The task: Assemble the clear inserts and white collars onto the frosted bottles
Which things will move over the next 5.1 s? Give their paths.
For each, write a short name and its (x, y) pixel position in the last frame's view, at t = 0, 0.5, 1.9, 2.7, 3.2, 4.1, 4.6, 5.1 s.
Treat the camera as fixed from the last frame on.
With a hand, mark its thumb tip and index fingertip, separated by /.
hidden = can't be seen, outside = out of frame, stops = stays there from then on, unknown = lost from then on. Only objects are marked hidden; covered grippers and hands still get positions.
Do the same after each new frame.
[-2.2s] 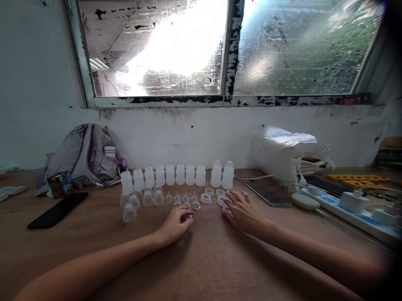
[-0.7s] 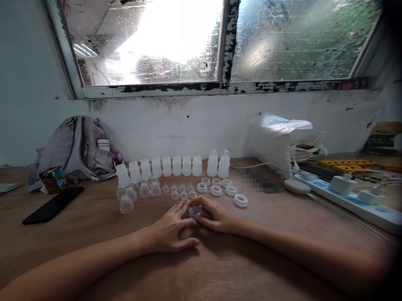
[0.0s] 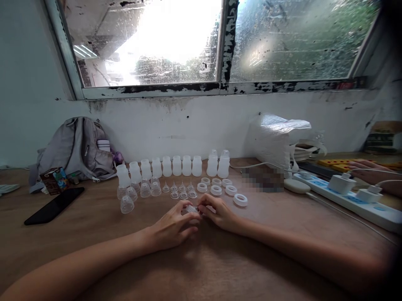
clear silicone nipple insert: (193, 211) (192, 219) (191, 220) (191, 226) (186, 217) (177, 206) (175, 197) (181, 205)
white collar ring: (192, 212) (190, 219) (187, 220) (186, 225) (185, 217) (181, 209) (180, 197) (187, 205)
frosted baby bottle: (197, 166) (197, 166) (197, 166) (197, 166) (197, 166) (196, 167) (202, 182) (207, 207)
left hand: (196, 230)/(202, 223) (198, 231)/(196, 213) (193, 229)/(189, 218) (192, 223)/(190, 221) (190, 225)/(190, 212) (181, 196)/(179, 208) (177, 195)/(177, 197) (184, 202)/(184, 204)
right hand: (200, 207)/(200, 208) (198, 222)/(198, 219) (199, 228)/(205, 233) (200, 228)/(211, 236) (199, 223)/(199, 224) (191, 167)/(194, 169) (200, 192)/(205, 183) (207, 213)/(206, 199)

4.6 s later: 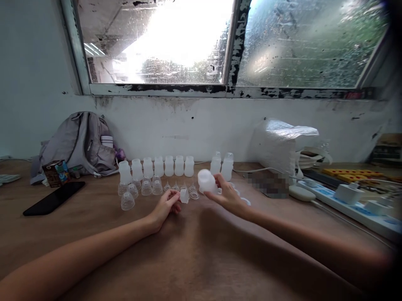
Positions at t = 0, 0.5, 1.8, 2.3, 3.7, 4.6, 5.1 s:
clear silicone nipple insert: (179, 195) (185, 204) (187, 208) (185, 213) (199, 182) (199, 196) (194, 183)
white collar ring: (184, 196) (192, 204) (193, 209) (192, 214) (204, 188) (199, 201) (194, 189)
frosted baby bottle: (207, 181) (212, 207) (212, 215) (212, 218) (218, 206) (198, 218) (196, 208)
left hand: (182, 193)/(180, 196) (189, 201)/(188, 202) (197, 226)/(197, 201) (197, 224)/(197, 207) (195, 215)/(195, 198) (201, 234)/(201, 216) (197, 223)/(196, 199)
right hand: (205, 192)/(210, 183) (212, 213)/(210, 199) (213, 220)/(210, 212) (212, 228)/(208, 210) (221, 200)/(212, 205) (212, 200)/(210, 199) (190, 178)/(195, 180)

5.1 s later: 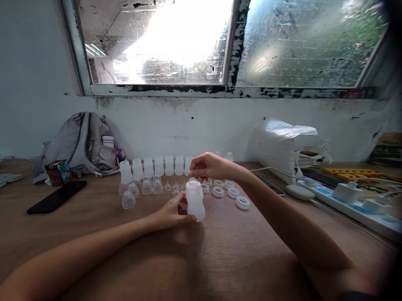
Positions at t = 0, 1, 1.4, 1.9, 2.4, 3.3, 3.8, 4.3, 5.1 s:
white collar ring: (193, 187) (192, 189) (192, 189) (192, 189) (192, 189) (191, 190) (192, 190) (191, 187) (193, 165)
frosted baby bottle: (195, 205) (191, 206) (191, 206) (191, 206) (190, 205) (190, 206) (191, 206) (191, 206) (191, 181)
clear dome cap: (158, 186) (159, 186) (159, 182) (196, 168) (190, 176) (191, 185) (193, 186) (191, 184) (193, 160)
left hand: (196, 220)/(195, 197) (161, 184)/(165, 177) (162, 177)/(161, 177) (200, 159)/(194, 159) (196, 170)/(192, 170) (196, 179)/(197, 181) (197, 185)/(198, 183) (191, 191)/(192, 174) (189, 210)/(186, 187)
right hand: (189, 176)/(194, 178) (204, 189)/(195, 182) (196, 181)/(193, 177) (207, 165)/(205, 164) (198, 214)/(183, 195) (188, 215)/(187, 206) (189, 215)/(187, 204) (188, 216)/(187, 207) (190, 157)/(192, 154)

